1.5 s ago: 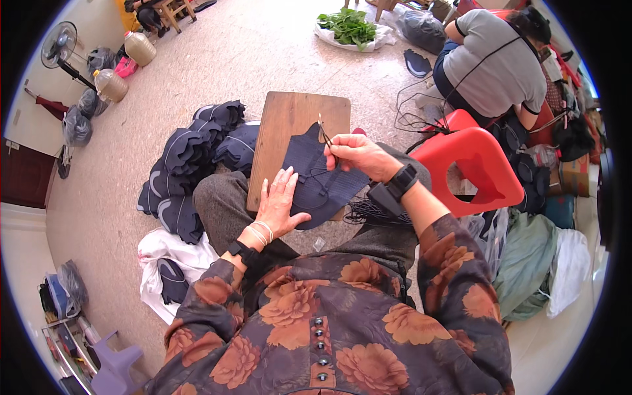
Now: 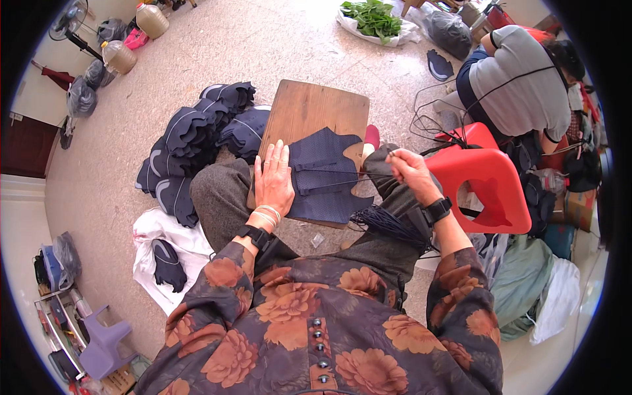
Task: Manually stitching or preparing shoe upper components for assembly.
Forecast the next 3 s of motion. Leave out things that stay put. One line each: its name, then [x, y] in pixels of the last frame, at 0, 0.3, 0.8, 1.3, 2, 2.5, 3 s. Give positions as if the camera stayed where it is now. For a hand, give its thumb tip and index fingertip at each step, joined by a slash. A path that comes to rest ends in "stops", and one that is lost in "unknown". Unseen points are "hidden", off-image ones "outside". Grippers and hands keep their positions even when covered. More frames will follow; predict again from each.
dark shoelace: [365, 175] [350, 166] [318, 168] [317, 166] [312, 167] [356, 173] [370, 170]
left hand: [287, 169]/[286, 146] [288, 170]/[287, 147] [298, 178]/[291, 179] [294, 173]/[289, 175] [291, 167]/[290, 164] [294, 185]/[295, 161] [297, 186]/[298, 163]
right hand: [392, 158]/[387, 163] [363, 151]/[358, 157] [331, 168]/[328, 172] [331, 167]/[328, 170] [329, 168]/[326, 169] [381, 145]/[376, 149] [409, 149]/[406, 150]

